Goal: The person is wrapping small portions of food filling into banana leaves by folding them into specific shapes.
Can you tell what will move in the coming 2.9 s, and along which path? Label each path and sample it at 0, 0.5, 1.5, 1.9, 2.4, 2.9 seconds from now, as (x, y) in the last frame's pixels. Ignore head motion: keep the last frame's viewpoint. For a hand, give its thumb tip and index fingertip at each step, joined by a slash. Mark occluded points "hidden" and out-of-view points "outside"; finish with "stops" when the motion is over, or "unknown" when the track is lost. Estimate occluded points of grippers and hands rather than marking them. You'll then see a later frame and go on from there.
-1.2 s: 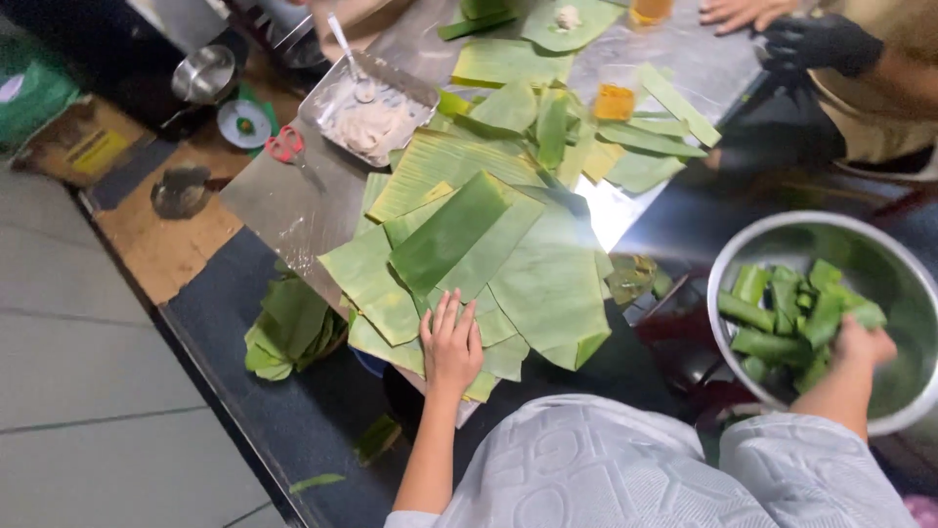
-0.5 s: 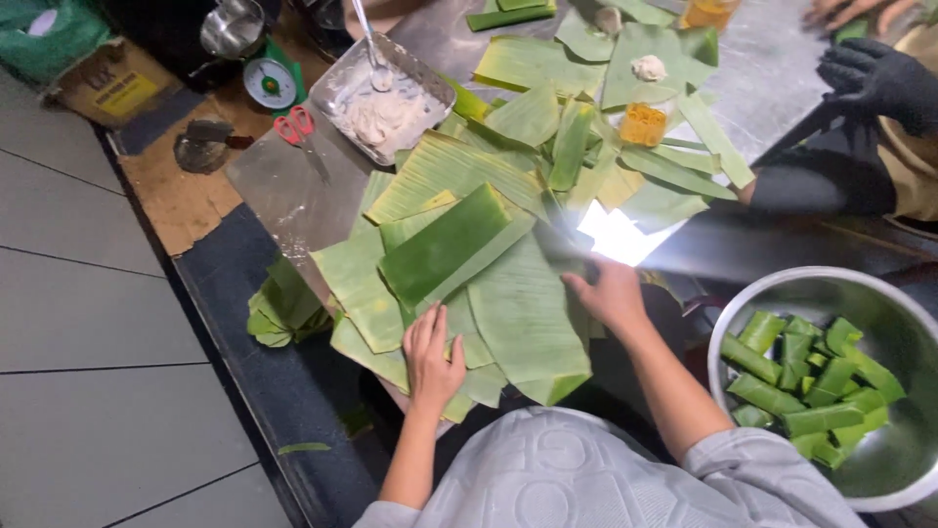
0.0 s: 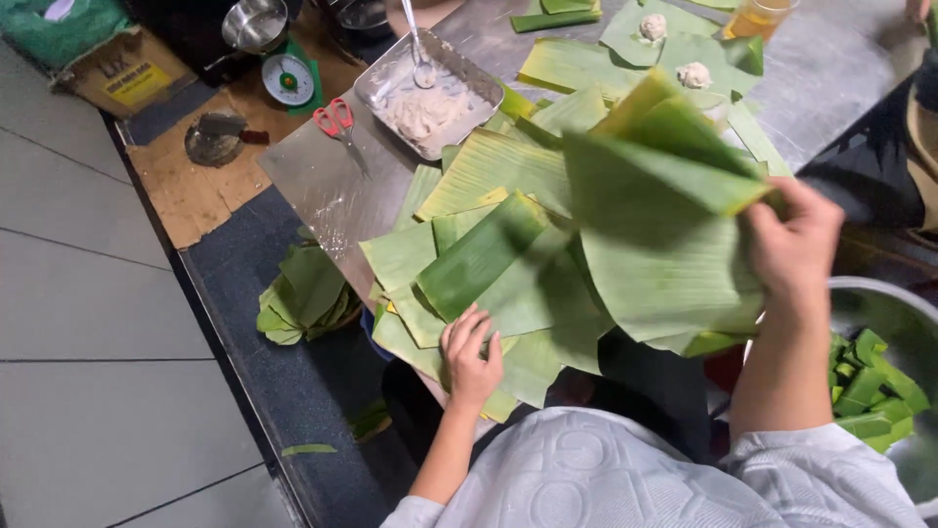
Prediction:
bunch of large banana leaves: (664, 223) (591, 192) (510, 311) (507, 322) (528, 318) (572, 263)
left hand: (497, 331)/(494, 323) (498, 328)/(497, 329) (468, 316)/(455, 295) (454, 312)/(436, 290) (442, 271)/(426, 273) (495, 291)/(479, 229)
right hand: (743, 205)/(742, 189) (641, 202)/(660, 190) (547, 305)/(545, 319) (559, 323)/(572, 335) (544, 292)/(556, 275) (594, 266)/(599, 272)

